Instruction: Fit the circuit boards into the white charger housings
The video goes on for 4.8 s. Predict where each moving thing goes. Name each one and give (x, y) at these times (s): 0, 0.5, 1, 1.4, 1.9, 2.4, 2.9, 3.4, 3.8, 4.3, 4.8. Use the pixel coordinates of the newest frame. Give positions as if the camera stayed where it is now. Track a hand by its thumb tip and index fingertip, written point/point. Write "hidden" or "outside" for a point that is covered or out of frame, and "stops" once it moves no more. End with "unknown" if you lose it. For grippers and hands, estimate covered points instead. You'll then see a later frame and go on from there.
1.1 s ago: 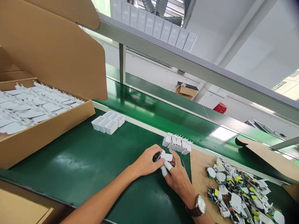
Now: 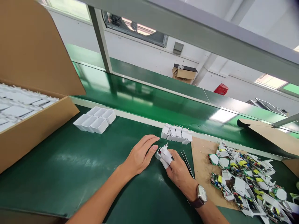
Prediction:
white charger housing: (162, 155) (166, 159) (169, 159) (168, 156) (168, 156) (162, 153) (162, 154) (160, 154) (159, 153) (159, 130) (160, 132)
circuit board with white plug cap: (164, 151) hidden hidden hidden hidden (165, 149) (166, 149) (163, 150) (163, 148) (163, 126) hidden
left hand: (153, 146)/(159, 140) (164, 163)/(168, 145) (164, 162)/(170, 145) (165, 162)/(170, 145) (165, 162)/(171, 146) (159, 160)/(161, 138) (164, 160)/(166, 156) (163, 163)/(167, 157) (161, 158)/(161, 150) (164, 136)/(161, 128) (109, 127)/(108, 123)
right hand: (165, 160)/(160, 152) (175, 154)/(167, 153) (175, 155)/(168, 156) (174, 155)/(168, 157) (174, 155)/(167, 156) (168, 162)/(169, 160) (159, 164)/(167, 142) (158, 165)/(166, 143) (159, 166)/(165, 146) (163, 167)/(163, 150) (162, 162)/(161, 150)

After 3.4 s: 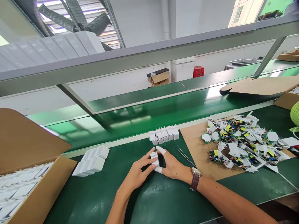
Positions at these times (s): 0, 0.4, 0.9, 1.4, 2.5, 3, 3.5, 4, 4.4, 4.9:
white charger housing: (155, 159) (155, 160) (148, 140) stops
circuit board with white plug cap: (154, 154) (153, 153) (147, 135) hidden hidden hidden hidden hidden hidden hidden
white charger housing: (96, 165) (96, 165) (96, 165) hidden hidden (143, 158) (145, 161) (148, 159) stops
circuit board with white plug cap: hidden hidden hidden hidden (205, 134) (160, 173) (159, 164) (155, 155) stops
left hand: (156, 166)/(159, 159) (154, 163)/(153, 156) (151, 142)/(147, 137) (101, 162)/(99, 159) unknown
right hand: (155, 170)/(155, 148) (157, 170)/(155, 150) (161, 169)/(154, 154) (161, 165)/(154, 155) (212, 140)/(201, 132) (156, 168)/(155, 167) (166, 168)/(157, 156) (164, 158)/(156, 147) (165, 161)/(155, 149) (165, 162)/(155, 150)

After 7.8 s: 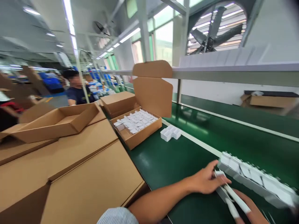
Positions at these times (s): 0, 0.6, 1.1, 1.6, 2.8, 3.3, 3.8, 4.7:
white charger housing: (220, 177) (221, 182) (226, 191) (230, 193) (238, 194) stops
circuit board with white plug cap: hidden (220, 176) (225, 185) (228, 185) hidden (232, 186) stops
left hand: (228, 180)/(218, 162) (224, 179)/(217, 161) (231, 195)/(217, 158) (231, 205)/(222, 162) (237, 205)/(229, 169) (226, 180)/(224, 170) (227, 178)/(228, 180) (228, 177)/(229, 182)
right hand: (232, 206)/(226, 186) (229, 201)/(223, 184) (232, 203)/(224, 188) (233, 204)/(225, 189) (246, 194)/(228, 187) (237, 201)/(244, 189) (240, 203)/(250, 190) (240, 203)/(249, 189)

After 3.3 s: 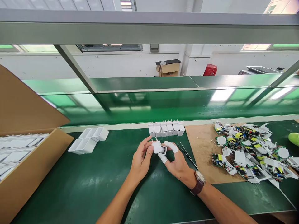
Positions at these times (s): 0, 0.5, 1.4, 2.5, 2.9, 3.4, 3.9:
white charger housing: (162, 150) (161, 151) (161, 151) (162, 147) (162, 146) (154, 155) (156, 160)
circuit board with white plug cap: (157, 147) (156, 147) (155, 148) (159, 152) (160, 151) (158, 159) (163, 166)
left hand: (152, 147)/(151, 138) (151, 145)/(155, 144) (151, 145)/(156, 144) (154, 156)/(159, 163) (153, 156)/(158, 161) (151, 160)/(160, 143) (157, 163)/(159, 159)
right hand: (163, 154)/(163, 143) (164, 154)/(163, 143) (164, 155)/(162, 144) (167, 153)/(167, 143) (168, 153)/(168, 141) (159, 163)/(157, 150) (160, 170)/(163, 166)

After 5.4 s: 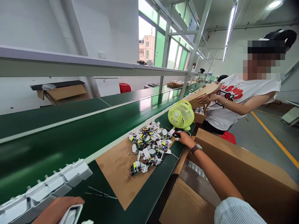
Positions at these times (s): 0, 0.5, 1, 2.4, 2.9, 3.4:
red-handled pliers: (177, 134) (195, 144) (111, 221) outside outside outside
right hand: (177, 139)/(178, 136) (195, 144)/(191, 145) outside outside unknown

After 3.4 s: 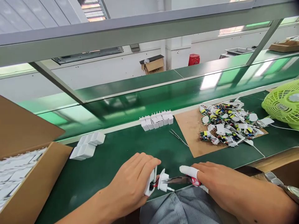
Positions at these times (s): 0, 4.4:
white charger housing: (151, 181) (141, 147)
circuit board with white plug cap: (162, 182) (153, 141)
red-handled pliers: (189, 180) (283, 139)
left hand: (150, 173)/(160, 164) (150, 146)/(145, 137)
right hand: (199, 184)/(192, 186) (148, 138)/(149, 140)

